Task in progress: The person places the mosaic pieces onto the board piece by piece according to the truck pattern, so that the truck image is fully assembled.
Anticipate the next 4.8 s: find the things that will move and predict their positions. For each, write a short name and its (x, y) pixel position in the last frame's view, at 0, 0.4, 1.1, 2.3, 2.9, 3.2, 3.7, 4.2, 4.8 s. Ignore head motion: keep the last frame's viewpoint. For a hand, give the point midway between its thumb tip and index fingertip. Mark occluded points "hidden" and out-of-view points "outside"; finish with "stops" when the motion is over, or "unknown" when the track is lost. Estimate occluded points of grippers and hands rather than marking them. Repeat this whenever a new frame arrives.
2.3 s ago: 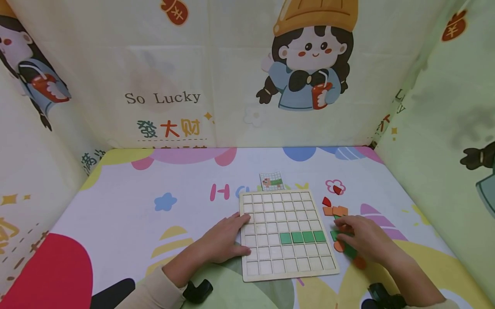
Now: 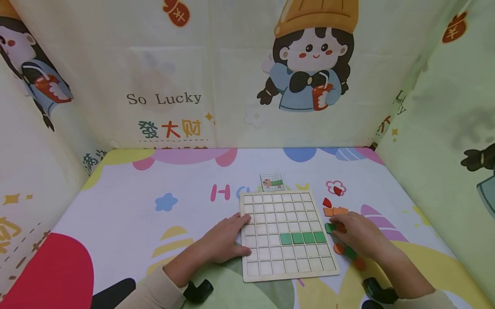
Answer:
green square tile: (330, 227) (330, 227) (327, 225) (293, 230) (280, 235) (278, 237) (274, 239) stops
right hand: (332, 233) (332, 231) (330, 228) (295, 233) (282, 239) (279, 240) (276, 242) stops

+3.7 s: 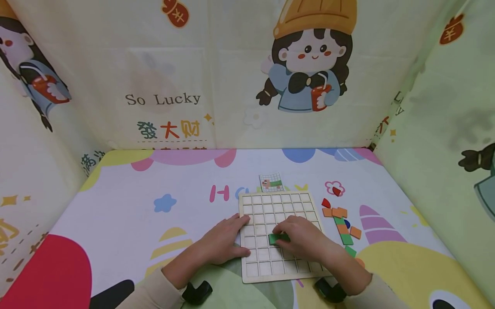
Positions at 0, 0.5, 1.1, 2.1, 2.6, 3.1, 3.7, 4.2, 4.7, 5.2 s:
right hand: (275, 242) (275, 242) (274, 242) (274, 242) (274, 242) (286, 227) (291, 225) (279, 237) (274, 243) (274, 244)

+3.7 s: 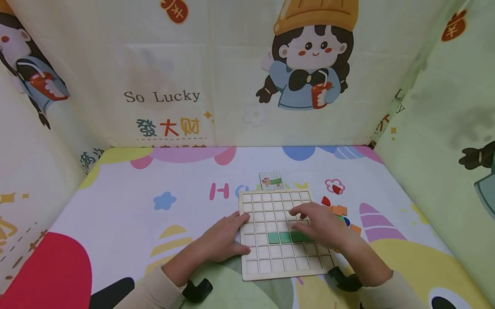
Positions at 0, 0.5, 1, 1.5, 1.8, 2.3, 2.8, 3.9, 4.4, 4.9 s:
green square tile: (273, 238) (273, 238) (273, 238) (273, 238) (273, 238) (273, 237) (273, 237) (274, 236) (275, 230) (276, 227)
right hand: (291, 223) (279, 235) (274, 241) (274, 243) (274, 242) (274, 241) (273, 241) (273, 239) (274, 233) (276, 229)

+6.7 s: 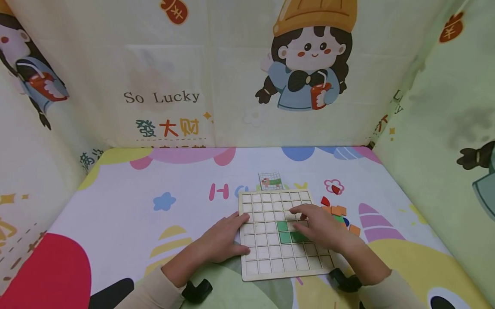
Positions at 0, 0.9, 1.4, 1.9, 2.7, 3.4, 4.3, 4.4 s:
green square tile: (349, 249) (349, 249) (349, 249) (347, 248) (347, 247) (338, 238) (303, 226) (302, 226)
right hand: (292, 221) (331, 235) (344, 245) (347, 251) (346, 252) (335, 243) (302, 228) (300, 227)

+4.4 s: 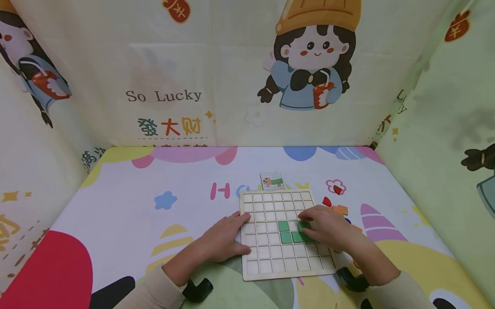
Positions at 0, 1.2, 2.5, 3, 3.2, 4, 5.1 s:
green square tile: (346, 237) (346, 237) (346, 237) (346, 237) (346, 237) (339, 235) (330, 228)
right hand: (301, 228) (292, 228) (321, 221) (339, 232) (344, 236) (339, 240) (330, 233)

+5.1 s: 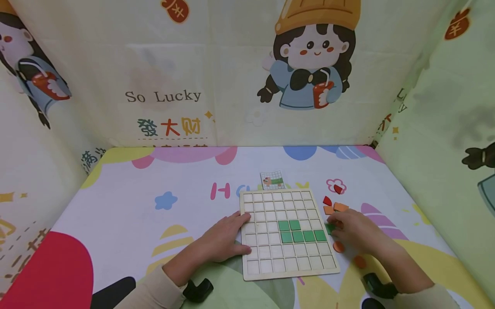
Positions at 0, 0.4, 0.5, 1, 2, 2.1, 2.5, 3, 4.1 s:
green square tile: (330, 227) (330, 227) (330, 227) (324, 223) (307, 224) stops
right hand: (331, 233) (330, 231) (331, 231) (325, 228) (308, 228) (307, 227) (306, 228) (314, 219) (337, 225)

